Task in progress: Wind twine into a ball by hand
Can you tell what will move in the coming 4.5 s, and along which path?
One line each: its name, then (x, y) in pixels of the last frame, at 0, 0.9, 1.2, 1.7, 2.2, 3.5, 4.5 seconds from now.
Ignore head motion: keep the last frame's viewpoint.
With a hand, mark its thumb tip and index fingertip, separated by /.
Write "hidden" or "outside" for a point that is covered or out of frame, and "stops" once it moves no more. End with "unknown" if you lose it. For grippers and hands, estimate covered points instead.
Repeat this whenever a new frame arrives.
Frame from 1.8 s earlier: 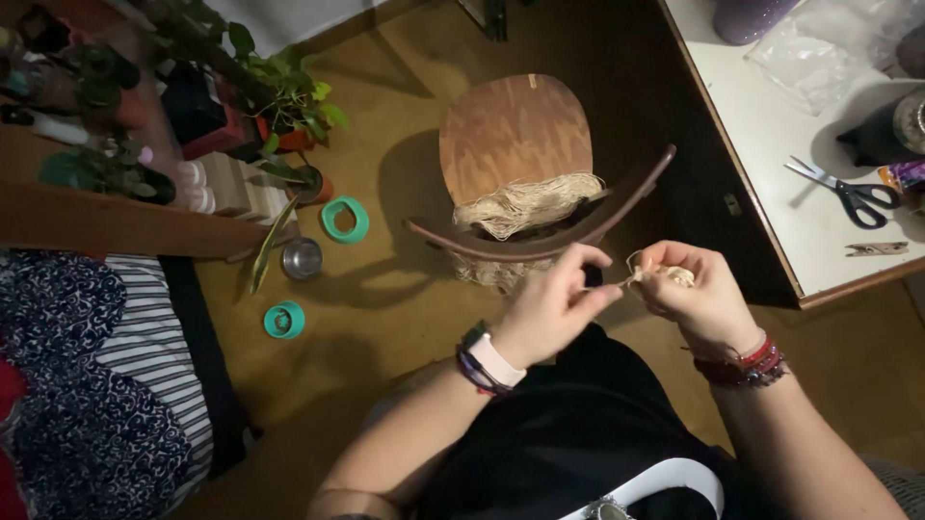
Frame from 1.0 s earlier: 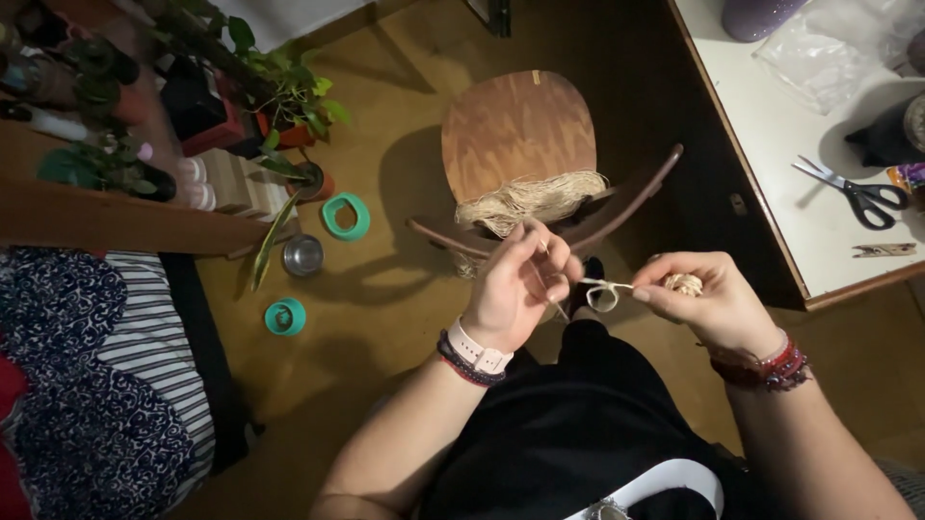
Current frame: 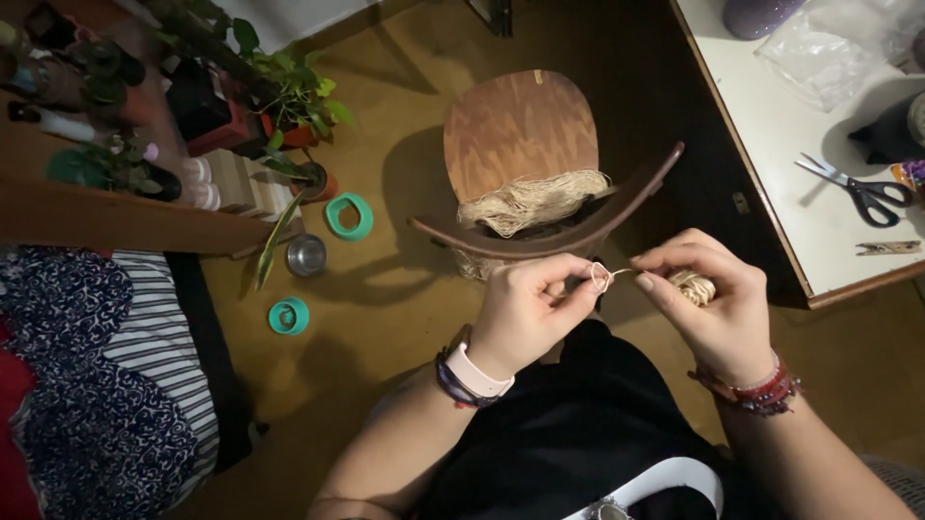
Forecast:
small beige twine ball: (691, 287) (667, 292) (667, 288) (656, 291) (654, 299) (653, 274) (752, 243)
left hand: (598, 282)/(602, 277) (611, 288)/(607, 283) (609, 280)/(606, 277) (597, 273)/(593, 279) (597, 286)/(594, 287) (574, 250)/(583, 234) (627, 301)/(628, 297)
right hand: (637, 277)/(639, 265) (620, 276)/(625, 285) (620, 284)/(626, 301) (603, 288)/(608, 299) (605, 284)/(613, 288) (609, 282)/(617, 283) (720, 222)/(724, 226)

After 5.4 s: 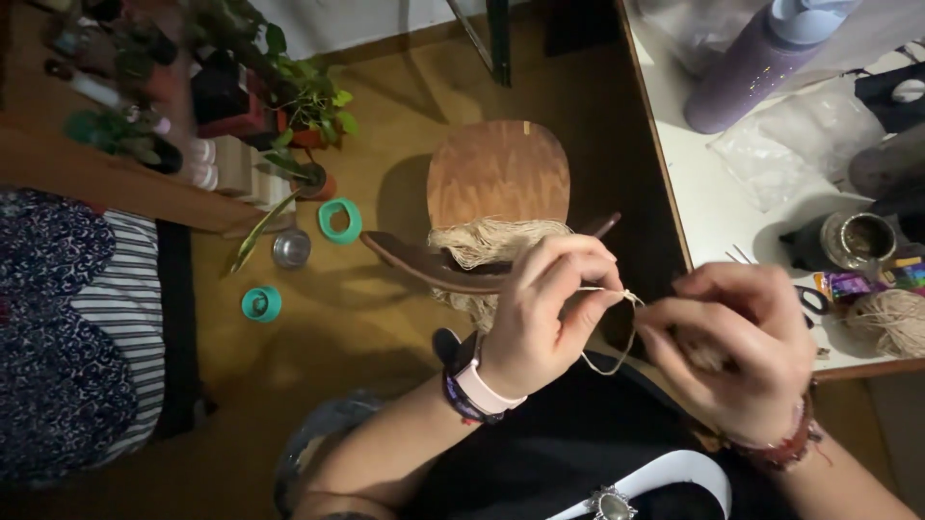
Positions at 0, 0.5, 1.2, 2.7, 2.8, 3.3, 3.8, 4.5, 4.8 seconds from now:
small beige twine ball: (704, 351) (692, 314) (712, 334) (710, 306) (723, 306) (736, 279) (785, 264) (685, 300) (690, 301)
left hand: (610, 289)/(612, 281) (636, 288)/(633, 290) (624, 252)/(631, 293) (642, 291)/(646, 286) (651, 293)/(651, 286) (611, 261)/(599, 249) (604, 270)/(594, 242) (619, 285)/(623, 262) (608, 286)/(614, 264)
right hand: (641, 316)/(649, 309) (636, 301)/(646, 301) (662, 307)/(673, 305) (659, 300)/(659, 295) (678, 318)/(679, 321) (678, 263)/(678, 257) (730, 238)/(734, 243) (633, 289)/(638, 284) (641, 284)/(639, 277)

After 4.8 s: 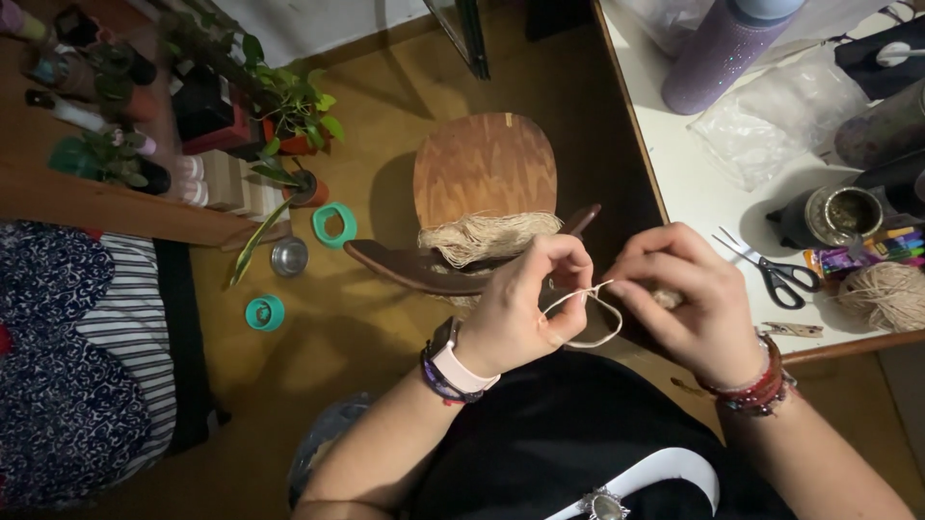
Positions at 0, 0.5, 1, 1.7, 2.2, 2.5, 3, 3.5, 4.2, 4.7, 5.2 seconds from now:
small beige twine ball: (665, 299) (669, 284) (674, 283) (653, 280) (640, 284) (645, 278) (638, 276) (634, 279) (638, 278) (654, 272) (626, 287)
left hand: (580, 289)/(583, 268) (572, 308)/(602, 317) (604, 295)/(596, 262) (582, 270)/(594, 276) (590, 272)/(596, 272) (569, 273)/(581, 244) (589, 277)/(592, 268) (589, 273)/(588, 272) (581, 271)/(577, 266) (569, 275)/(567, 269) (578, 284)/(572, 282)
right hand: (615, 284)/(613, 277) (629, 275)/(626, 280) (628, 265)/(631, 273) (610, 280)/(609, 282) (602, 281)/(607, 277) (608, 276)/(615, 276) (602, 274)/(602, 277) (593, 278)/(600, 276) (587, 283)/(593, 268) (612, 271)/(611, 269) (582, 282)/(586, 280)

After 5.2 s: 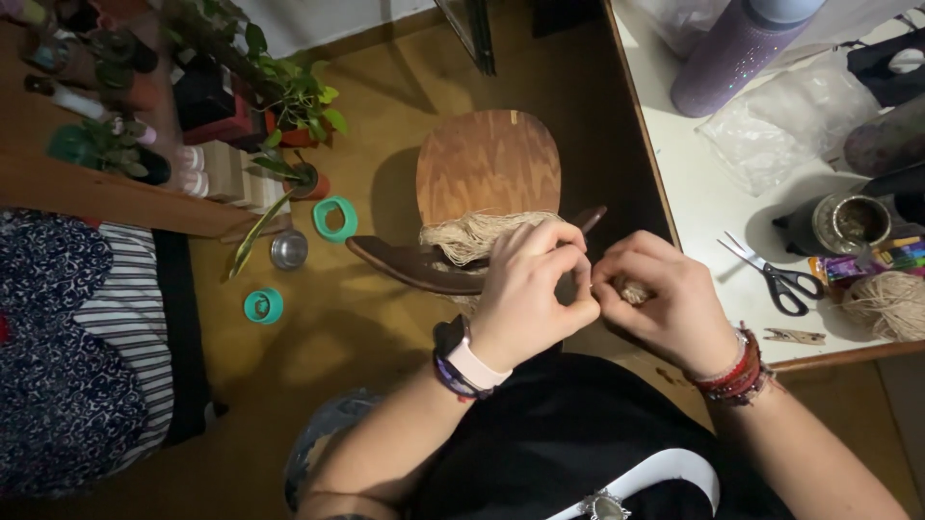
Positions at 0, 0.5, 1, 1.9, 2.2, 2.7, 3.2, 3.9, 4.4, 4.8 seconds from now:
small beige twine ball: (633, 292) (648, 283) (655, 273) (671, 247) (675, 242) (642, 249) (662, 230) (618, 268) (591, 253) (603, 273)
left hand: (585, 287)/(579, 285) (602, 282)/(597, 277) (588, 280)/(587, 274) (564, 250)/(560, 263) (542, 221)/(542, 215) (600, 271)/(605, 211) (593, 273)/(600, 279) (621, 295)/(623, 238) (605, 272)/(589, 225) (606, 285)/(600, 259)
right hand: (588, 285)/(593, 283) (606, 285)/(613, 283) (607, 273)/(605, 275) (633, 241)/(638, 243) (639, 233)/(633, 212) (658, 255)/(613, 234) (672, 230)/(646, 201) (613, 280)/(611, 243) (643, 255)/(682, 216) (583, 295)/(599, 251)

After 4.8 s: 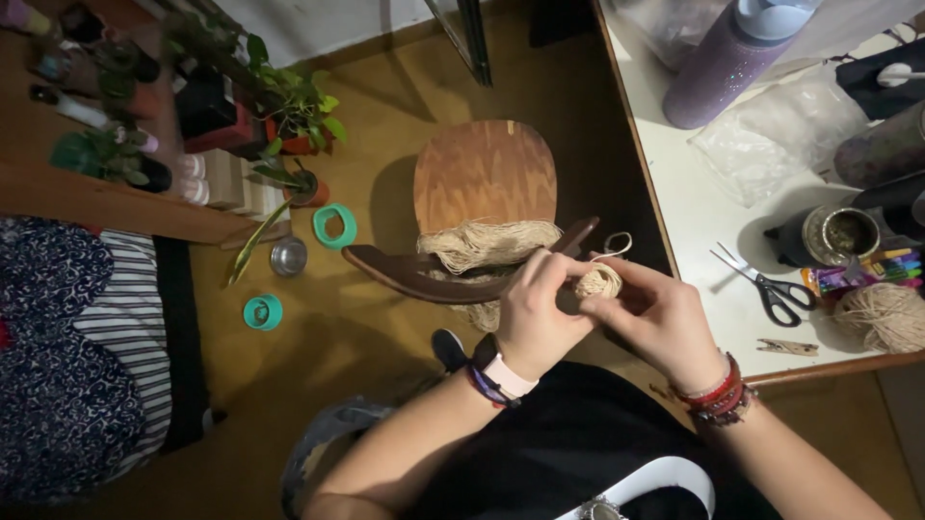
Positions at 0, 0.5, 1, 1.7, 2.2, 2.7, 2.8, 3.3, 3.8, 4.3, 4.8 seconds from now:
small beige twine ball: (596, 285) (609, 296) (619, 289) (612, 296) (639, 276) (609, 331) (620, 299) (602, 326) (614, 292) (565, 296) (506, 327)
left hand: (599, 296)/(592, 271) (580, 318)/(583, 238) (575, 287)/(573, 292) (610, 307)/(613, 318) (625, 322)/(630, 336) (614, 285)/(620, 302) (613, 307)/(616, 309) (599, 311)/(614, 318) (603, 306)/(610, 317) (581, 344)/(587, 353) (462, 288)/(480, 286)
right hand: (576, 306)/(592, 263) (600, 310)/(590, 281) (620, 301)/(609, 270) (604, 315)/(608, 290) (642, 294)/(664, 252) (600, 352)/(606, 308) (614, 323)/(627, 281) (587, 344)/(595, 309) (599, 315)/(609, 272) (565, 320)/(565, 274) (509, 349)/(501, 307)

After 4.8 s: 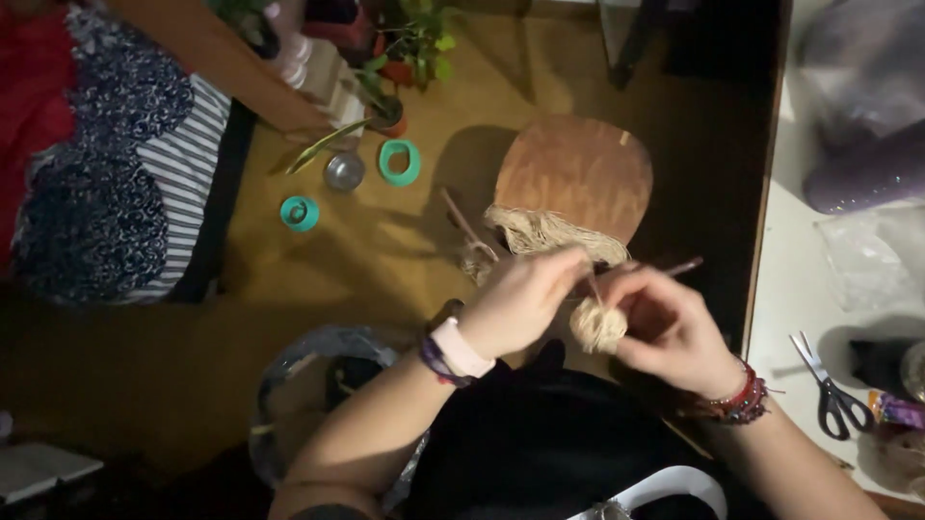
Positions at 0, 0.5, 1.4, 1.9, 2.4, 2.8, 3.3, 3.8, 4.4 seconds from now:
small beige twine ball: (598, 325) (543, 236) (436, 201) (455, 151) (451, 152) (519, 135) (612, 214) (749, 279) (872, 316)
left hand: (578, 270)/(593, 276) (522, 290)/(539, 299) (424, 173)/(433, 175) (418, 196)/(437, 195) (443, 153)/(467, 139) (478, 177)/(470, 195) (596, 211)/(612, 215) (791, 214)/(781, 230) (840, 350)/(834, 365)
right hand: (592, 347)/(600, 305) (540, 251)/(546, 212) (426, 215)/(443, 176) (446, 164)/(474, 141) (441, 167)/(474, 143) (517, 149)/(550, 109) (599, 225)/(629, 204) (736, 300)/(772, 275) (858, 320)/(899, 306)

